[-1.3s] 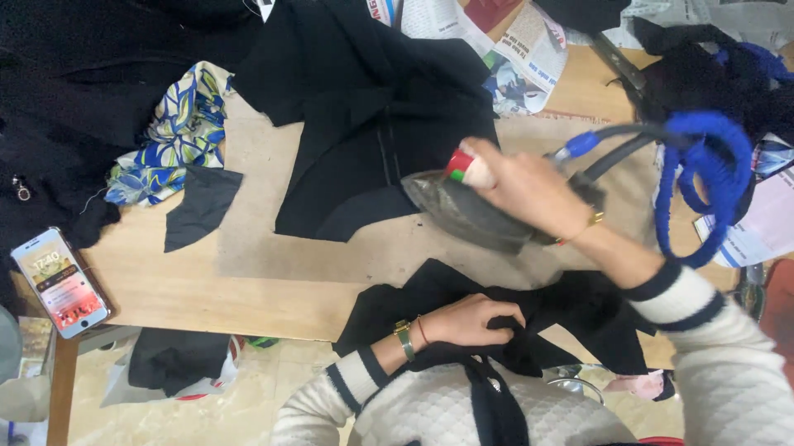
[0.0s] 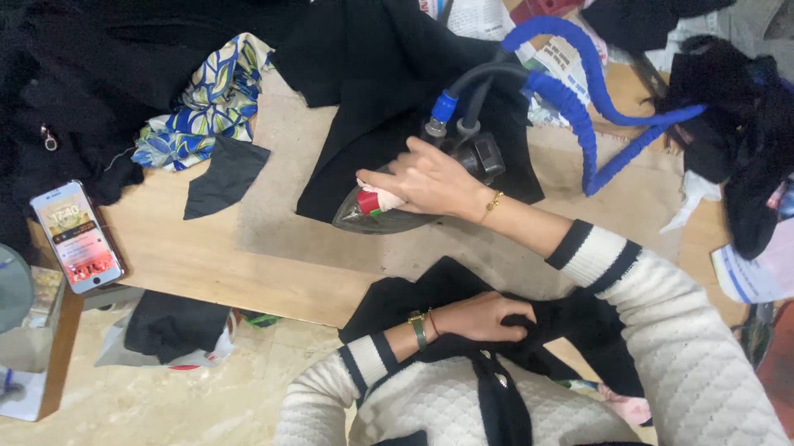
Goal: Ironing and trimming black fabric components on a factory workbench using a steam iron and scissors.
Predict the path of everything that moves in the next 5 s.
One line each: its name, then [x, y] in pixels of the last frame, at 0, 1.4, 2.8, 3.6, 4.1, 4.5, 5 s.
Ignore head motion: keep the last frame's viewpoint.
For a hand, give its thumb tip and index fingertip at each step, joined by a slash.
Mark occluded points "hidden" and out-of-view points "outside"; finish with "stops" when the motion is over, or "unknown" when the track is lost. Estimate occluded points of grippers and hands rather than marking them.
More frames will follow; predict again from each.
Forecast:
large black fabric remnant: [478, 307] [536, 318] [527, 286] [532, 283] [554, 294] [547, 286] [515, 280]
left hand: [521, 331]/[537, 325] [521, 311]/[544, 287] [501, 315]/[528, 285] [560, 306]/[564, 286] [586, 276]/[583, 278] [570, 254]/[547, 258] [501, 290]/[504, 279]
right hand: [393, 204]/[361, 176] [620, 305]/[621, 289] [670, 303]/[670, 300] [770, 221]/[779, 219] [785, 227]/outside [734, 253]/[753, 237] [600, 279]/[623, 248]

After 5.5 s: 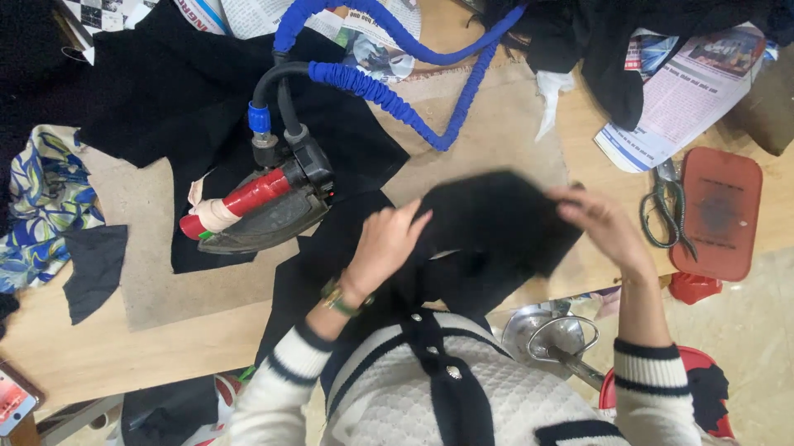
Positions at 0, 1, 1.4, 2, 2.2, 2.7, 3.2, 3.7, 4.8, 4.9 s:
large black fabric remnant: [416, 254] [412, 231] [418, 241] [407, 242] [401, 246] [410, 233] [416, 233] [405, 243] [419, 253] [419, 253]
curved gray interfacing piece: [94, 266] [94, 266] [94, 266] [94, 266] [94, 266] [94, 266] [94, 266] [94, 265] [427, 215] [442, 198]
left hand: [432, 218]/[422, 208] [408, 179]/[396, 163] [422, 223]/[408, 185] [365, 308]/[360, 299] [362, 297]/[358, 292] [384, 257]/[387, 238] [424, 232]/[407, 208] [117, 286]/[111, 287] [389, 227]/[393, 218] [409, 214]/[414, 206]
right hand: [553, 213]/[542, 194] [552, 146]/[560, 130] [473, 166]/[473, 151] [425, 204]/[423, 197] [428, 207]/[418, 198] [423, 219]/[413, 200] [441, 199]/[434, 182] [430, 202]/[421, 189] [436, 231]/[445, 206] [446, 216]/[458, 196]

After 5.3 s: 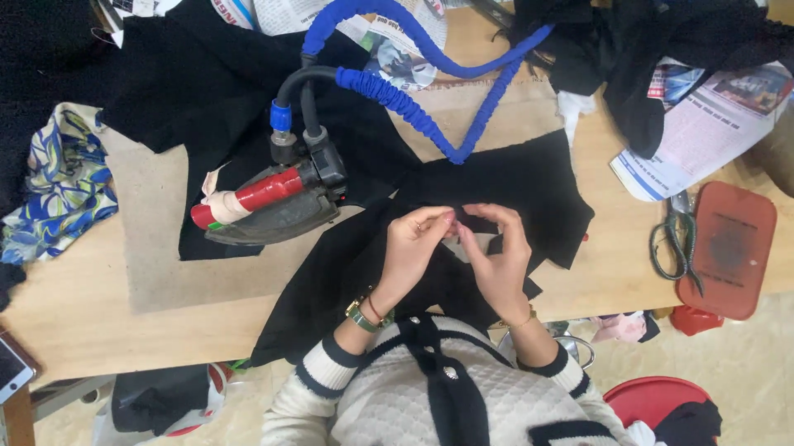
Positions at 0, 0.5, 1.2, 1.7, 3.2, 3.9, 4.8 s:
large black fabric remnant: [428, 266] [428, 266] [414, 254] [415, 255] [419, 257] stops
curved gray interfacing piece: [457, 204] [478, 201] [494, 195] stops
left hand: [452, 218]/[456, 211] [445, 203]/[449, 199] [463, 216]/[460, 211] [465, 228]/[464, 214] [396, 204]/[397, 193] [423, 223]/[431, 217] [414, 214]/[414, 203]
right hand: [460, 225]/[476, 206] [514, 197]/[515, 179] [549, 202]/[541, 194] [558, 199]/[549, 188] [440, 219]/[426, 212] [559, 171]/[571, 158] [584, 165]/[589, 152]

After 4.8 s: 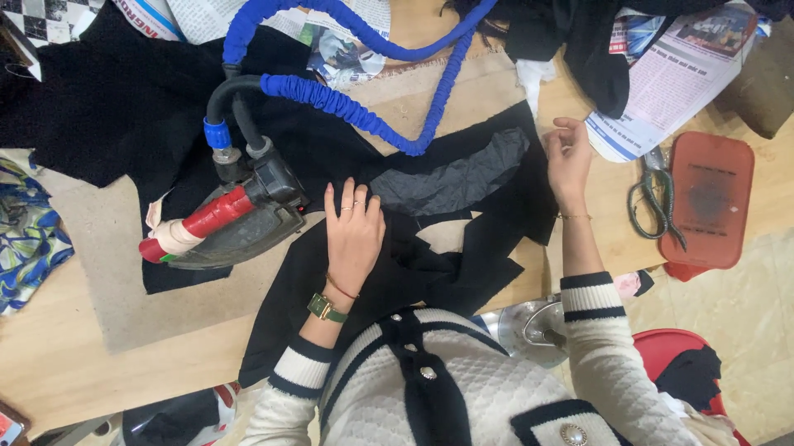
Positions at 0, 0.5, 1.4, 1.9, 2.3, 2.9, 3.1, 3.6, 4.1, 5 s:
curved gray interfacing piece: [457, 183] [457, 183] [458, 176] [457, 178] [457, 180] [457, 181] [457, 182] [475, 195] stops
left hand: [381, 211]/[379, 199] [408, 221]/[395, 208] [399, 234]/[374, 228] [344, 220]/[341, 221] [352, 220]/[346, 218] [353, 221]/[347, 221] [351, 222]/[346, 221] [355, 236]/[332, 224] [331, 250]/[312, 247] [358, 261]/[353, 258]
right hand: [551, 134]/[554, 120] [536, 103]/[545, 96] [405, 206]/[395, 197] [391, 213]/[381, 195] [376, 217]/[367, 185] [393, 190]/[383, 174] [369, 203]/[365, 181] [531, 167]/[541, 152] [551, 181]/[555, 182] [586, 184]/[589, 185]

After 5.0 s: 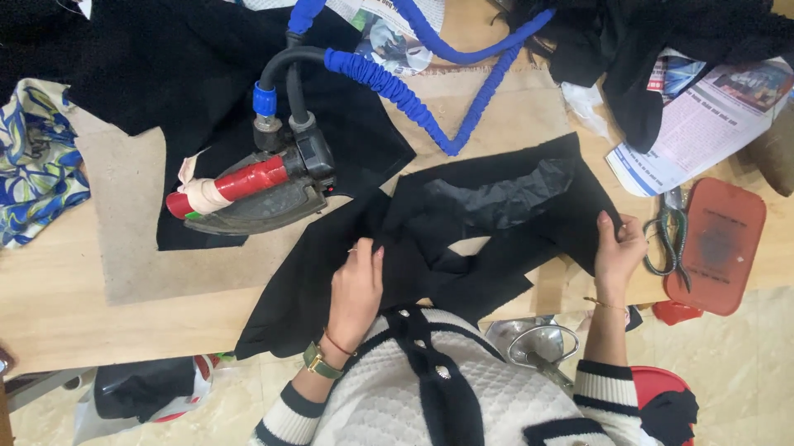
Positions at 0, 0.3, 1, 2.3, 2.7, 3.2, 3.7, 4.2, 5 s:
large black fabric remnant: [409, 248] [413, 247] [430, 255] [413, 257] stops
large tailor scissors: [669, 235] [669, 235] [669, 235] [719, 339] [557, 310] [561, 318] [532, 287] [530, 285] [506, 284]
left hand: [381, 251]/[375, 248] [383, 254]/[377, 246] [448, 256]/[429, 233] [398, 215]/[391, 196] [410, 217]/[393, 197] [413, 225]/[392, 193] [410, 223]/[394, 193] [408, 219]/[393, 191] [399, 214]/[389, 196]
right hand: [607, 213]/[610, 215] [609, 223]/[617, 220] [496, 288]/[493, 272] [644, 368]/[656, 361] [582, 338]/[538, 321] [572, 336]/[546, 343] [547, 293]/[511, 292] [541, 294]/[514, 299] [513, 284]/[485, 293]

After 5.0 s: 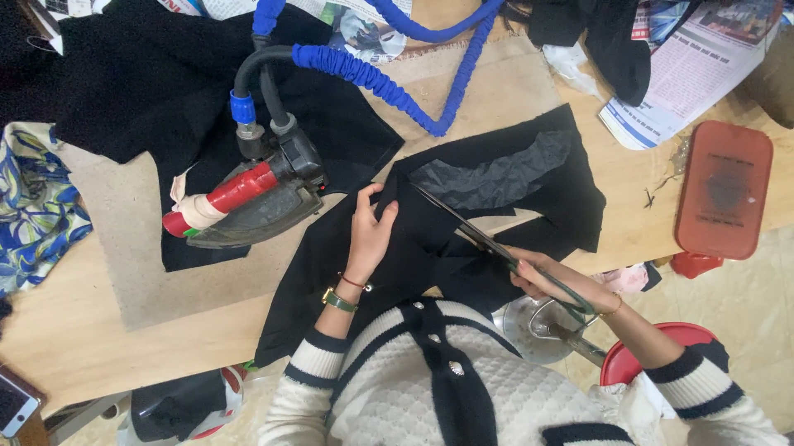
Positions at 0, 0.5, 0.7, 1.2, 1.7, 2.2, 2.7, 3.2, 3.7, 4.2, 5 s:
large black fabric remnant: [412, 245] [409, 246] [409, 246] [409, 247] [401, 251] [418, 255] [390, 266] [347, 257] [345, 267] [269, 347] outside
large tailor scissors: [509, 256] [483, 251] [478, 251] [471, 240] [611, 231] [560, 304] [613, 303] [631, 189] [617, 167] [583, 183] [478, 230]
left hand: [393, 203]/[382, 186] [383, 199]/[382, 191] [384, 199]/[383, 192] [387, 209]/[387, 199] [394, 273]/[388, 261] [490, 290]/[494, 243] [460, 315]/[469, 307] [361, 307]/[302, 276] [350, 312]/[334, 311] [269, 398]/[263, 382] outside
right hand: [516, 256]/[490, 269] [493, 253]/[468, 258] [491, 251]/[466, 258] [492, 250]/[470, 257] [617, 239]/[590, 255] [599, 320]/[535, 334] [621, 312]/[587, 313] [610, 204]/[634, 183] [604, 187]/[637, 156] [500, 142]/[508, 94] [223, 226]/[216, 199]

